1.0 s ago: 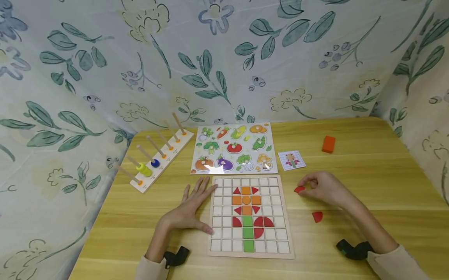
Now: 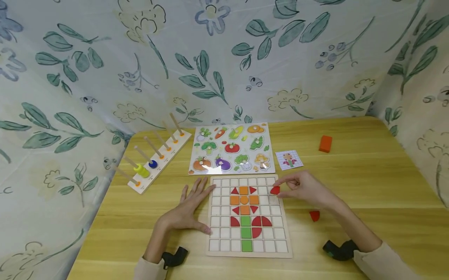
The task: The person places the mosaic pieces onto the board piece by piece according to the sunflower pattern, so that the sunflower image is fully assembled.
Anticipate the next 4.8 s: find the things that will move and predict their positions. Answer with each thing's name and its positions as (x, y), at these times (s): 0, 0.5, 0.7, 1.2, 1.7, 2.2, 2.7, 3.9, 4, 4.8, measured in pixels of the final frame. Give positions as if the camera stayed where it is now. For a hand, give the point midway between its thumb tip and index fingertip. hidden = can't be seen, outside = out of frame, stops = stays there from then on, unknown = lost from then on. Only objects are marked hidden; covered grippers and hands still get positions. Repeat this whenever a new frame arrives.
red quarter-circle mosaic piece: (275, 191) (231, 216) (228, 220) stops
red quarter-circle mosaic piece: (315, 215) (315, 215) (315, 215) (315, 215) (315, 215) (315, 215) (315, 215) (306, 207) (302, 204) (296, 197)
right hand: (279, 193) (234, 219) (230, 224) (229, 225) (228, 225) (229, 221) (275, 202) (309, 208) (306, 205) (301, 199)

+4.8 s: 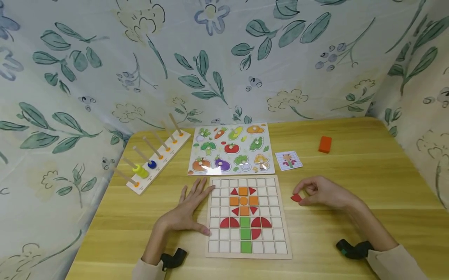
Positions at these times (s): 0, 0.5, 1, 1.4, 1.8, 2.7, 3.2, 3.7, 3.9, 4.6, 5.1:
right hand: (301, 200) (301, 197) (302, 201) (300, 201) (299, 199) (298, 200) (299, 197) (294, 203) (295, 203) (299, 201) (292, 200)

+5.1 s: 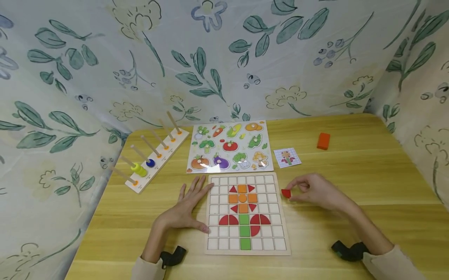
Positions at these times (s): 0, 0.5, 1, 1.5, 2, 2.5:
red quarter-circle mosaic piece: (286, 194) (237, 225) (234, 229) stops
right hand: (290, 197) (242, 229) (236, 235) stops

